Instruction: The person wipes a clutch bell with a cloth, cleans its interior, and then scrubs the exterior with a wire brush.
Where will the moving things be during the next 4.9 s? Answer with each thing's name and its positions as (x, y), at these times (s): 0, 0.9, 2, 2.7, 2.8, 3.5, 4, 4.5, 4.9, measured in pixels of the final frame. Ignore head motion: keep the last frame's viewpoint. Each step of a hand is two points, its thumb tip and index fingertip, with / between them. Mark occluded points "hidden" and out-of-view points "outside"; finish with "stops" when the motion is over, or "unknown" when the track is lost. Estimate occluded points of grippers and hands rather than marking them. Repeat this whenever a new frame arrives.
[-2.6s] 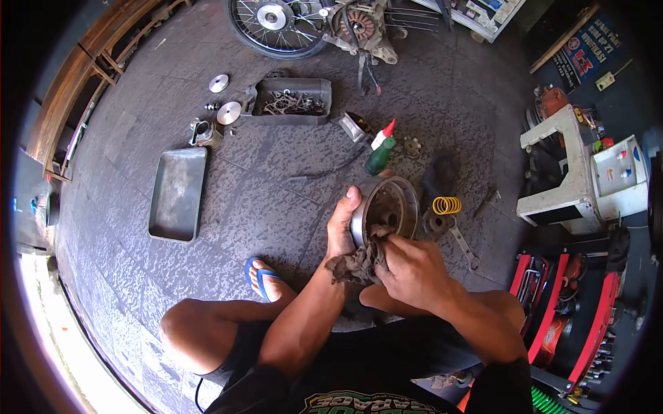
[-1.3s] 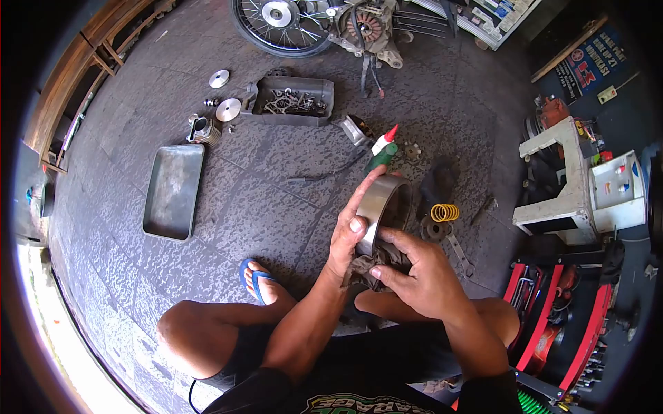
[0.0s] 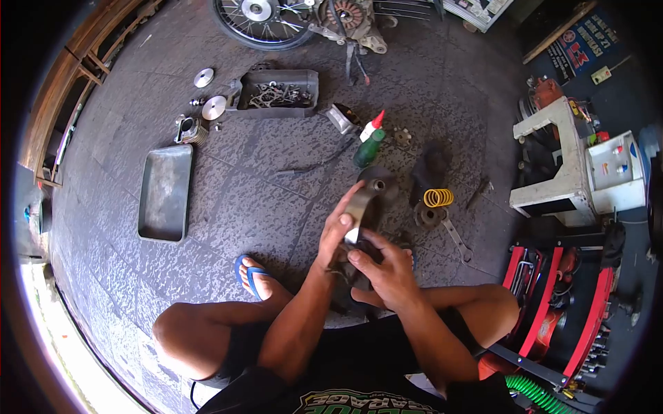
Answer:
round metal clutch bell: (364, 214) (350, 236) (354, 236) (300, 232) (295, 228) (225, 201) (224, 197) (250, 211) (252, 211)
dirty brown cloth: (349, 271) (341, 279) (344, 272) (347, 259) (346, 259) (349, 257) (340, 256) (333, 258) (337, 252)
left hand: (348, 213)/(361, 184) (340, 228)/(349, 213) (347, 228)/(354, 213) (284, 208)/(286, 208) (276, 205)/(281, 204) (191, 198)/(203, 185) (189, 201)/(206, 181) (205, 209)/(234, 162) (203, 208)/(241, 160)
right hand: (351, 250)/(352, 233) (347, 249)/(343, 242) (356, 245)/(350, 240) (354, 242)/(357, 241) (354, 242)/(358, 241) (345, 263)/(358, 241) (334, 267)/(353, 253) (335, 266)/(346, 259) (336, 253)/(350, 245)

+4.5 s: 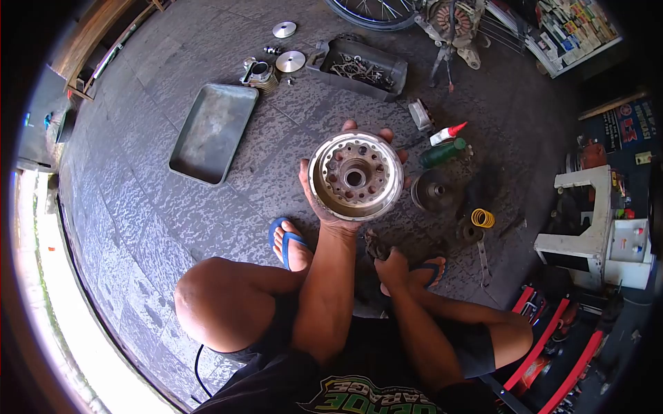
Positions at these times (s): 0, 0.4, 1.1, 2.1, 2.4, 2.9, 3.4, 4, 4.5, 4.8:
round metal clutch bell: (355, 176) (355, 177) (363, 179) (385, 197) (389, 198) (378, 185) (368, 182) (368, 179) (374, 178) (394, 189)
dirty brown cloth: (377, 246) (388, 242) (402, 238) (411, 237) (409, 237) (401, 230) (407, 219) (417, 209) (430, 208) (435, 215)
left hand: (300, 157)/(353, 118) (300, 156)/(358, 120) (308, 159)/(368, 124) (332, 168)/(400, 141) (336, 169)/(404, 144) (325, 160)/(388, 134) (314, 161)/(376, 130) (317, 159)/(375, 129) (329, 156)/(382, 133) (353, 160)/(403, 147)
right hand: (377, 255)/(389, 250) (388, 242)/(401, 239) (401, 238)/(412, 231) (407, 239)/(418, 233) (410, 240)/(418, 234) (406, 235)/(412, 228) (413, 227)/(421, 217) (414, 216)/(424, 206) (444, 200)/(447, 180) (448, 192)/(445, 172)

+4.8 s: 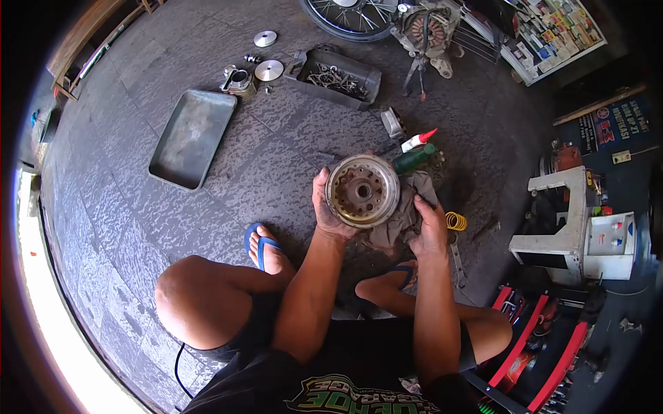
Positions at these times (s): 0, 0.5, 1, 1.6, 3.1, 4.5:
round metal clutch bell: (363, 190) (368, 191) (389, 197) (414, 216) (434, 231) (436, 219)
dirty brown cloth: (404, 215) (399, 230) (394, 232) (409, 256) (423, 272) (421, 251)
left hand: (324, 163)/(372, 151) (325, 162)/(378, 146) (354, 165)/(401, 158) (388, 182)/(428, 180) (412, 197)/(448, 196) (412, 202)/(438, 187)
right hand: (416, 193)/(412, 174) (414, 213)/(413, 197) (413, 237)/(405, 211) (409, 269)/(416, 237) (436, 281)/(434, 268) (427, 254)/(428, 257)

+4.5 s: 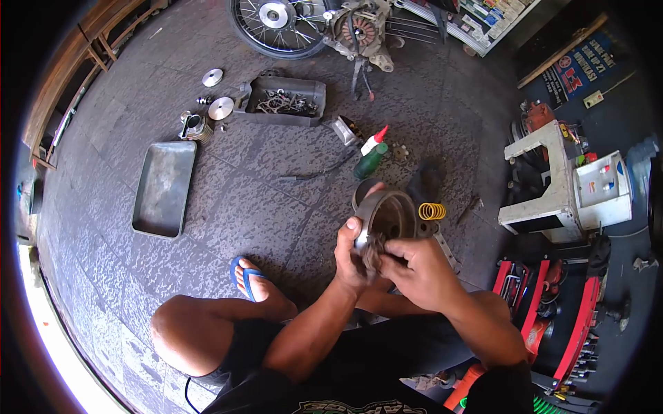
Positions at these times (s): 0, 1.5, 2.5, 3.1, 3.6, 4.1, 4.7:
round metal clutch bell: (385, 220) (367, 222) (366, 276) (350, 279) (347, 275) (342, 273) (334, 256)
dirty brown cloth: (373, 257) (425, 208) (373, 248) (347, 233) (339, 243) (346, 209) (329, 275)
left hand: (352, 211)/(384, 188) (313, 188)/(380, 187) (332, 240)/(383, 249) (315, 247)/(367, 251) (310, 246)/(358, 245) (306, 250)/(350, 247) (302, 247)/(344, 244)
right hand: (379, 258)/(383, 260) (438, 201)/(432, 197) (377, 253)/(375, 236) (351, 233)/(346, 238) (342, 244)/(341, 232) (347, 209)/(353, 204) (322, 276)/(317, 266)

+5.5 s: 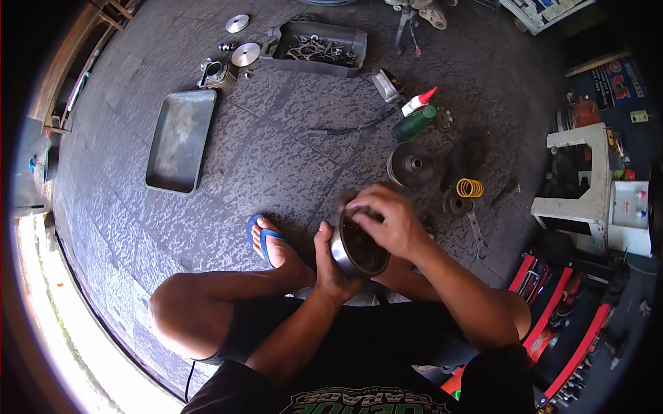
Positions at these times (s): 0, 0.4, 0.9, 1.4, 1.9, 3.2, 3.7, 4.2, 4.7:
round metal clutch bell: (359, 243) (354, 234) (339, 210) (337, 190) (313, 192) (314, 187) (341, 204) (360, 221) (365, 214)
dirty brown cloth: (354, 205) (365, 207) (388, 191) (396, 180) (400, 192) (401, 183) (388, 192) (415, 211) (422, 225)
left hand: (317, 220)/(363, 213) (316, 216)/(354, 212) (308, 192)/(338, 175) (299, 175)/(337, 143) (248, 177)/(321, 132) (241, 172)/(323, 120) (274, 182)/(366, 132) (291, 209)/(389, 141) (303, 191)/(393, 139)
right hand: (357, 213)/(356, 202) (358, 203)/(358, 195) (383, 194)/(383, 187) (399, 170)/(406, 164) (396, 185)/(404, 178) (441, 163)/(447, 152) (397, 217)/(391, 185) (388, 274)/(385, 234) (444, 221)/(420, 214)

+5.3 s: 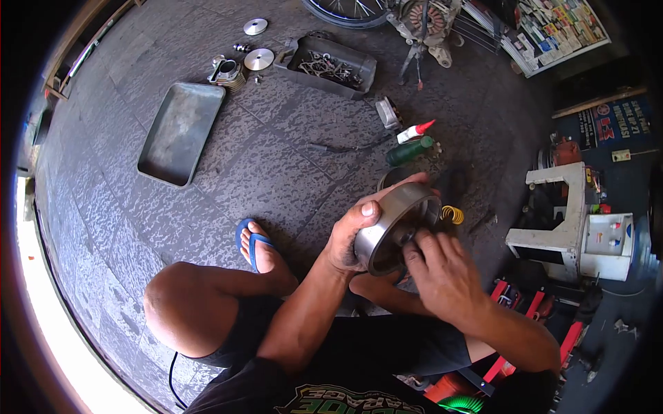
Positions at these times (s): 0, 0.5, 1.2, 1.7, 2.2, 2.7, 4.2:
round metal clutch bell: (397, 226) (406, 230) (414, 239) (413, 223) (419, 224) (403, 236) (372, 206)
dirty brown cloth: (410, 238) (421, 247) (410, 293) (375, 286) (400, 282) (390, 291) (462, 176)
left hand: (371, 200)/(424, 175) (378, 207)/(433, 178) (394, 206)/(433, 192) (397, 208)/(412, 180) (370, 178)/(372, 187) (377, 193)/(418, 203) (320, 180)/(369, 155)
right hand: (416, 265)/(410, 243) (413, 271)/(431, 243) (416, 284)/(409, 269) (403, 260)/(407, 236) (415, 263)/(421, 246) (409, 284)/(403, 266) (473, 181)/(470, 175)

